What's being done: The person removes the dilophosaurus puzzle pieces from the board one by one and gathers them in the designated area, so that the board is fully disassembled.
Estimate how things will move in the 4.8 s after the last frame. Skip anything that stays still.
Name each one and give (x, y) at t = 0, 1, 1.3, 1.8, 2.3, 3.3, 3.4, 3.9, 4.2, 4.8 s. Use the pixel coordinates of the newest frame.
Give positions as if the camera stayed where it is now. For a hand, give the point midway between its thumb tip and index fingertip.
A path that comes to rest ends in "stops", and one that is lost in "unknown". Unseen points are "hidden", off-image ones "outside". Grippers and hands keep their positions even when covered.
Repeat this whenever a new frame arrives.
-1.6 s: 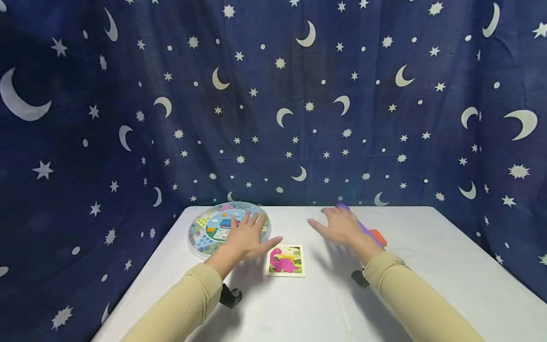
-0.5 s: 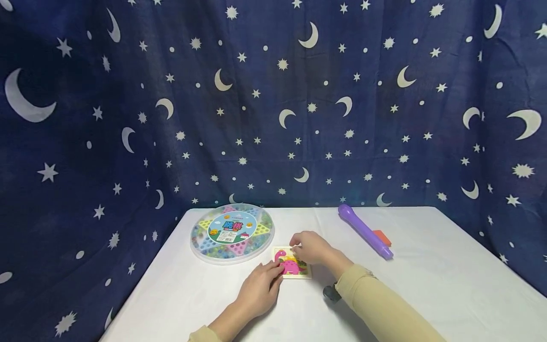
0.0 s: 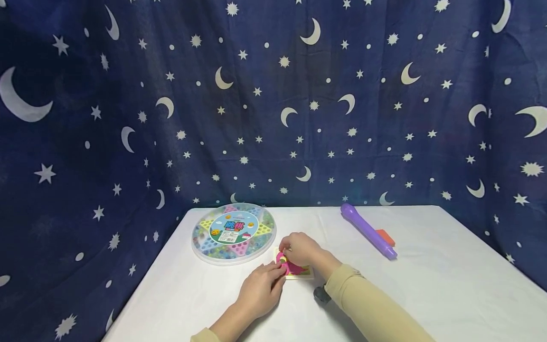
pink dinosaur head puzzle piece: (282, 254) (282, 254) (282, 254) (284, 252) (285, 250) (311, 242) stops
right hand: (284, 254) (285, 253) (285, 252) (284, 252) (284, 249) (313, 238) (314, 239) (316, 240) stops

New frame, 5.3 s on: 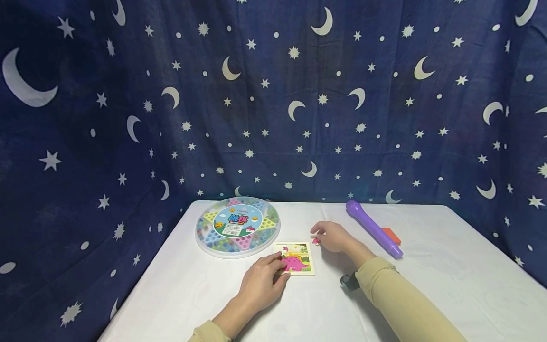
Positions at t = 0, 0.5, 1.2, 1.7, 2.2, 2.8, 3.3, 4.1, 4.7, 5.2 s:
cream puzzle piece with pink edge: (292, 249) (292, 249) (292, 249) (292, 249) (292, 249) (291, 247) (290, 246) (291, 247) (302, 242) (312, 241)
right hand: (317, 237) (307, 238) (291, 248) (291, 251) (291, 253) (292, 251) (292, 248) (293, 250) (307, 241) (317, 241)

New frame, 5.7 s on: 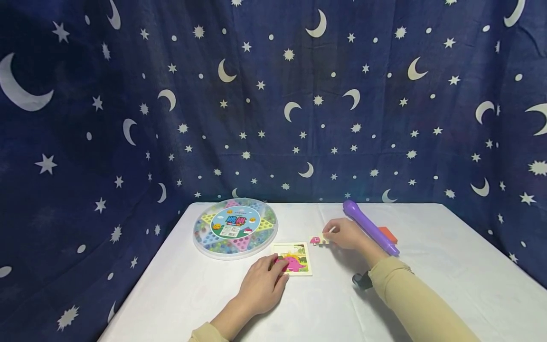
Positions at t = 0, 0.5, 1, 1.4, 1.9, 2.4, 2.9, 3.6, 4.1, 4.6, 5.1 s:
cream puzzle piece with green foliage: (301, 249) (301, 249) (301, 249) (301, 249) (301, 249) (301, 250) (300, 251) (301, 247) (304, 244) (319, 240) (338, 240)
right hand: (327, 238) (335, 237) (336, 240) (317, 238) (299, 247) (300, 248) (298, 248) (300, 247) (307, 241) (325, 237) (344, 237)

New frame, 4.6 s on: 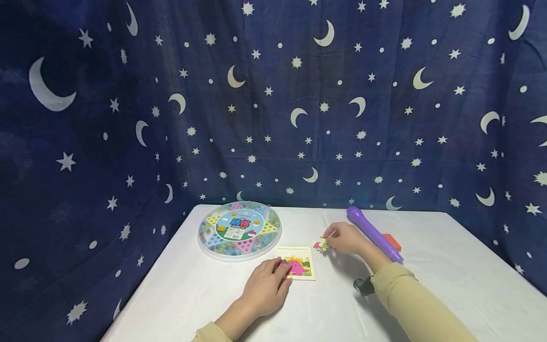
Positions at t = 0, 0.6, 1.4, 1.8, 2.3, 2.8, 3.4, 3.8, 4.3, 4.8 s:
cream puzzle piece with green foliage: (323, 244) (342, 245) (351, 247) stops
right hand: (328, 242) (347, 242) (358, 250) (356, 250) (354, 250) (325, 249) (293, 258) (284, 262) stops

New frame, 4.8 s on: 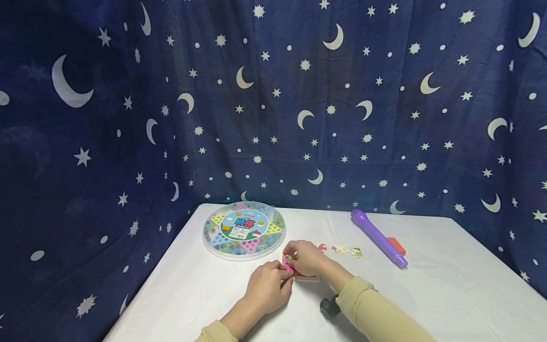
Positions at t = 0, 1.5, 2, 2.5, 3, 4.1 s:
pink dinosaur neck puzzle piece: (288, 260) (309, 254) (323, 259) (325, 261) hidden hidden
right hand: (288, 262) (313, 256) (326, 258) (328, 260) (319, 259) (304, 263)

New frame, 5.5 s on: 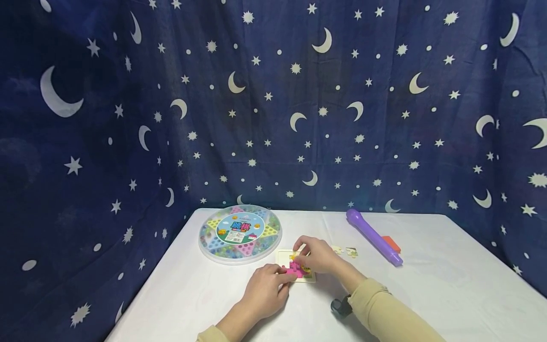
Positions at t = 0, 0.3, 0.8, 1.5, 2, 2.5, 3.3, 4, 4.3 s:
pink and yellow puzzle piece: (296, 262) (300, 259) (316, 258) (334, 263) (337, 264) (335, 267) hidden hidden hidden
right hand: (297, 258) (303, 254) (319, 253) (338, 259) (342, 264) (327, 260) (306, 264) stops

